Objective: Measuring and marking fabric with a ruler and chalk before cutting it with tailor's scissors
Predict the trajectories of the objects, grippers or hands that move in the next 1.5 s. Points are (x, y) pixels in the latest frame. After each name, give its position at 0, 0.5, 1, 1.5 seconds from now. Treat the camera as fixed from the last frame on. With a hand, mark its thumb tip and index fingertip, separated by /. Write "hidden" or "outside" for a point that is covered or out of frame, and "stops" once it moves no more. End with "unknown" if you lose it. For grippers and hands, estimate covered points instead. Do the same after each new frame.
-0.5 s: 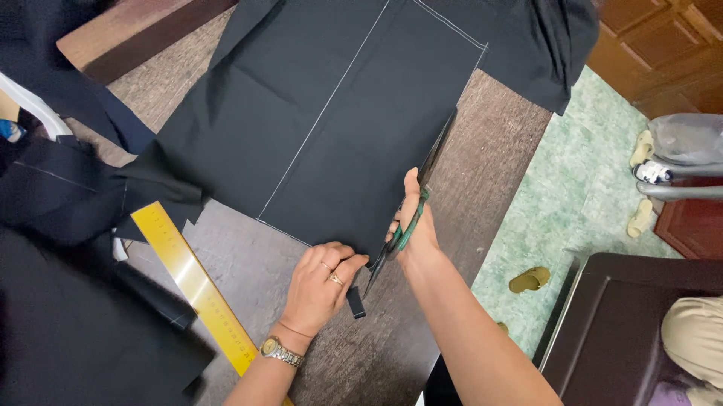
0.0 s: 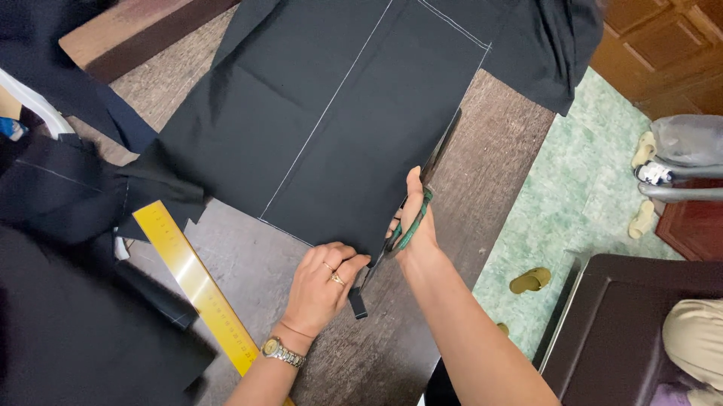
green-handled tailor's scissors: (425, 187) (425, 185) (429, 175) (430, 172)
right hand: (416, 174)/(401, 193) (418, 173)/(393, 191) (421, 168)/(408, 185) (423, 160)/(402, 181)

